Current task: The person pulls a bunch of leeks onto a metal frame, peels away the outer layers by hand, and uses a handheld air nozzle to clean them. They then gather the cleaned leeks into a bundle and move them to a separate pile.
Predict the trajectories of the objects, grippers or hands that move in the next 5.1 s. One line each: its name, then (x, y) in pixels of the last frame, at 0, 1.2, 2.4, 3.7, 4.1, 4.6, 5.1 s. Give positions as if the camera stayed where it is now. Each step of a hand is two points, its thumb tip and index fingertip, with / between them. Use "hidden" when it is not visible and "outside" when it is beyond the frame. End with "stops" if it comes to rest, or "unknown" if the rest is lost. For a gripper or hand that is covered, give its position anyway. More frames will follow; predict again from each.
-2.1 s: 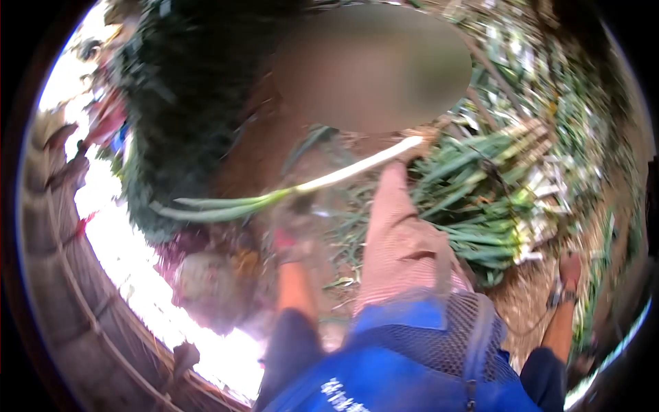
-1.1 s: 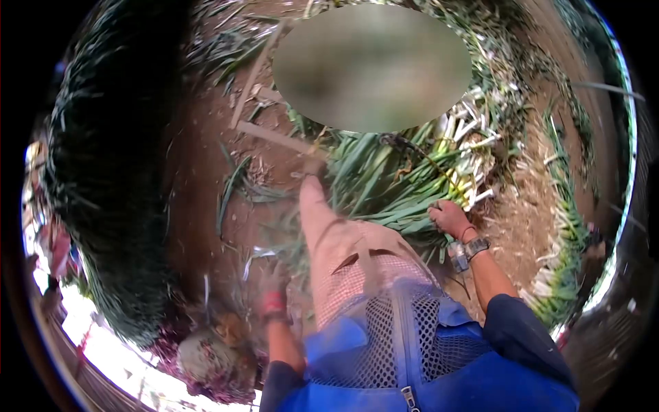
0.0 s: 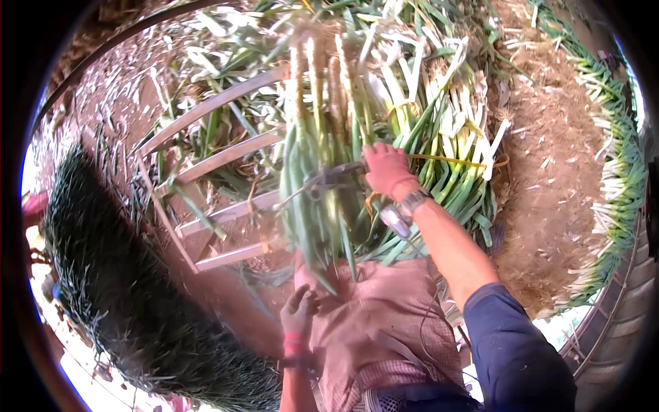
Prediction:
air nozzle with hose: (332, 179) (405, 236) (376, 262) (366, 269) (363, 274) (388, 331) (394, 402)
bunch of peeled leeks: (420, 139) (420, 139) (414, 145) (414, 139) (415, 136) (470, 119) (488, 116)
left hand: (308, 289)/(309, 282) (407, 238)/(406, 232) (380, 261)/(378, 245) (368, 264)/(366, 255) (365, 268)/(366, 260) (393, 332)/(381, 315) (411, 374)/(397, 356)
right hand: (373, 168)/(370, 147) (423, 260)/(421, 226) (410, 136)/(408, 137) (409, 130)/(410, 128) (409, 120)/(415, 123) (470, 81)/(478, 91) (573, 48)/(551, 1)

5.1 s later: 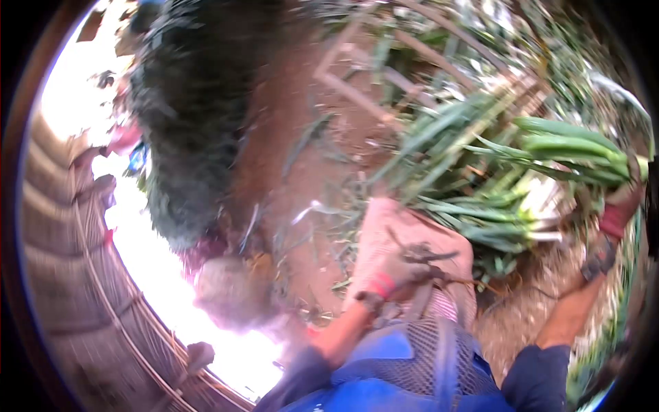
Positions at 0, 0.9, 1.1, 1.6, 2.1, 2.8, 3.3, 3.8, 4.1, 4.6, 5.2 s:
air nozzle with hose: (420, 260) (340, 278) (347, 275) (369, 282) (375, 287) (379, 285) (376, 286) (376, 283) (381, 278) stops
curved peeled leek: hidden hidden hidden hidden (512, 222) (508, 229) (517, 227) (538, 235) (543, 236) (532, 229) (527, 220)
left hand: (424, 267)/(423, 247) (342, 279)/(343, 273) (346, 274)/(352, 266) (373, 282)/(375, 280) (381, 288)/(382, 287) (390, 292)/(388, 281) (387, 292)/(384, 284) (386, 291)/(383, 283) (387, 286)/(389, 280) (389, 274)/(390, 270) (384, 272)/(387, 269)
right hand: (622, 158)/(626, 145) (342, 223)/(353, 221) (450, 222)/(454, 225) (496, 197)/(497, 189) (496, 205)/(499, 207) (494, 227)/(497, 228) (509, 225)/(511, 225) (537, 228)/(538, 226) (546, 229)/(539, 226) (541, 224)/(531, 218) (537, 219)/(528, 210)

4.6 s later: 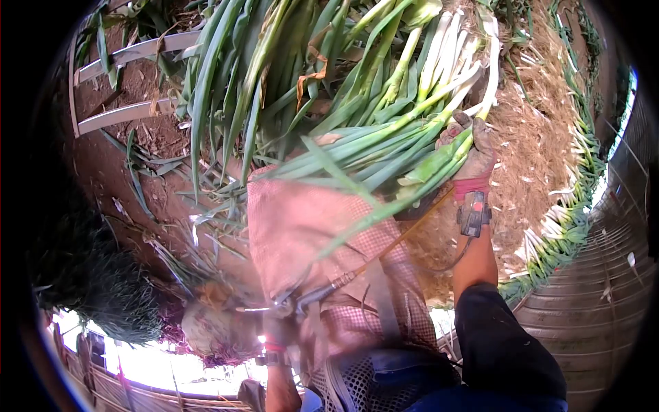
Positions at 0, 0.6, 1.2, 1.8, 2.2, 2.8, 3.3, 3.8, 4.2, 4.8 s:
air nozzle with hose: (286, 305) (282, 307) (288, 283) (371, 135) (398, 106) (379, 21) outside (422, 34) (368, 62) (393, 1)
curved peeled leek: (468, 137) (455, 132) (424, 109) hidden hidden hidden hidden hidden hidden hidden
slender leek: hidden hidden (331, 6) (331, 6) (331, 6) outside outside outside outside outside
withered orange leek leaf: (312, 72) (312, 72) (312, 72) (312, 72) (312, 72) hidden hidden outside hidden hidden
left hand: (289, 302)/(288, 294) (282, 303)/(285, 292) (292, 281)/(290, 268) (361, 140)/(349, 123) (334, 78)/(327, 69) (341, 16)/(330, 8) outside unknown
right hand: (482, 120)/(456, 112) (473, 119)/(445, 104) (355, 214)/(356, 171) (374, 173)/(386, 116) (402, 134)/(405, 91) (386, 45)/(392, 10) outside (419, 56)/(433, 25) (376, 90)/(380, 51) (392, 17)/outside

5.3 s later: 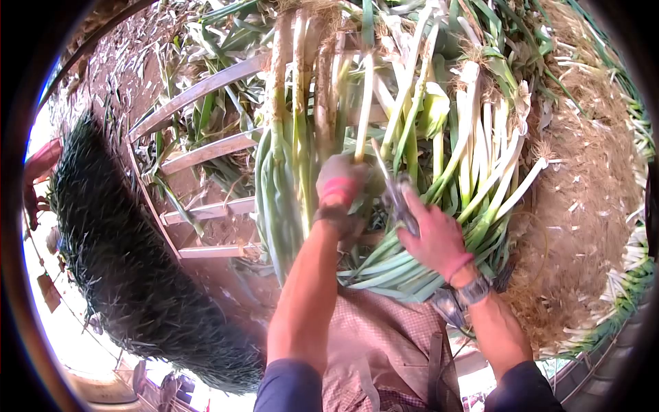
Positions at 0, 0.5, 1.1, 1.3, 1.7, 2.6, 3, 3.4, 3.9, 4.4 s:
air nozzle with hose: (398, 202) (390, 229) (387, 99) (394, 181) (371, 235) (345, 213) (336, 116) (368, 200) (397, 226) (350, 186)
slender leek: (359, 154) (356, 159) (356, 161) (361, 174) (371, 185) (356, 193) stops
thick leek: (324, 139) (324, 139) (324, 139) (324, 139) (324, 139) (316, 169) (316, 165) (326, 180) (392, 172) (390, 165)
short thin leek: hidden hidden hidden hidden (331, 98) (331, 98) (331, 98) (331, 98) (331, 98) (322, 160)
left hand: (365, 159)/(355, 163) (350, 182)/(343, 170) (362, 183)/(348, 172) (370, 188)/(373, 185) (365, 217)/(365, 211) (317, 190)/(313, 185) (333, 184)/(315, 183) (347, 201)/(334, 201) (401, 218)/(396, 221) (329, 181)/(323, 179)
right hand: (403, 226)/(408, 181) (397, 249)/(397, 208) (392, 129)/(400, 89) (397, 201)/(400, 157) (383, 257)/(379, 216) (357, 239)/(353, 194) (347, 144)/(347, 99) (379, 223)/(380, 175) (401, 252)/(403, 203) (358, 210)/(359, 164)

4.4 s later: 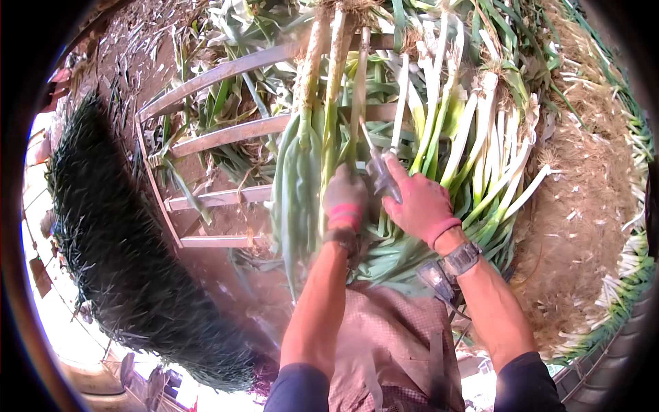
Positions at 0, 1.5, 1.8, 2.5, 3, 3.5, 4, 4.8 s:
air nozzle with hose: (383, 175) (372, 187) (357, 125) (383, 195) (369, 200) (332, 158) (339, 87) (345, 172)
short thin leek: (353, 149) (374, 199) (356, 197) (356, 197) hidden hidden hidden hidden
long rooted leek: (331, 124) (331, 124) (329, 126) (340, 140) stops
thick leafy leek: (305, 118) (305, 118) (305, 118) (305, 118) (305, 118) (304, 119) (304, 119) (306, 139)
left hand: (355, 172)/(349, 170) (369, 213)/(365, 211) (341, 151)/(326, 143) (352, 169)/(348, 161) (346, 187)/(339, 174) (303, 140)/(299, 140) (315, 142)/(303, 143) (329, 158)/(314, 159)
right hand: (389, 199)/(392, 155) (385, 213)/(380, 167) (368, 148)/(367, 103) (393, 219)/(390, 168) (374, 228)/(376, 180) (337, 181)/(341, 134) (339, 113)/(352, 72) (349, 186)/(351, 134)

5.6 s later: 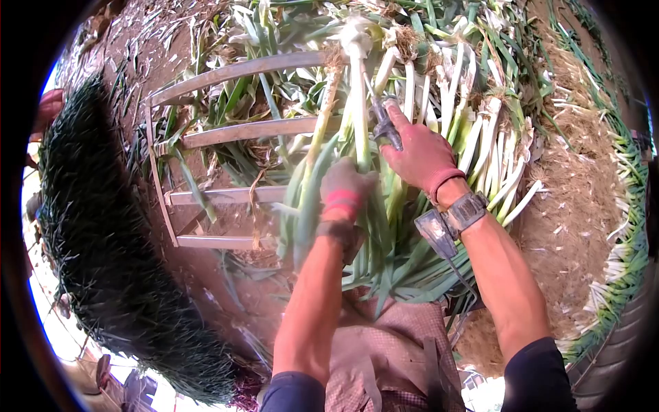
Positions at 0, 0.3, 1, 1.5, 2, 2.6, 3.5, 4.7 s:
air nozzle with hose: (384, 125) (397, 151) (381, 217) (395, 134) (396, 198) (400, 201) (392, 115) (333, 203)
thick leafy leek: (362, 154) (379, 175) (397, 168) (397, 168) (397, 168) (397, 168) (397, 168) hidden
medium rooted leek: hidden hidden (350, 155) (348, 151) (357, 163) (359, 168) (362, 179) (385, 188)
brown-skinned leek: (313, 152) (313, 152) (313, 152) (313, 152) (313, 152) (313, 152) (313, 152) (299, 172)
left hand: (374, 171)/(354, 170) (385, 190)/(369, 187) (343, 203)/(340, 201) (346, 164)/(339, 165) (359, 184)/(348, 177) (359, 187)/(349, 180) (364, 197)/(363, 194) (310, 182)/(299, 178)
right hand: (389, 148)/(396, 106) (402, 174)/(405, 132) (383, 242)/(386, 201) (393, 156)/(405, 118) (398, 217)/(404, 177) (404, 218)/(408, 173) (397, 135)/(398, 97) (339, 224)/(340, 181)

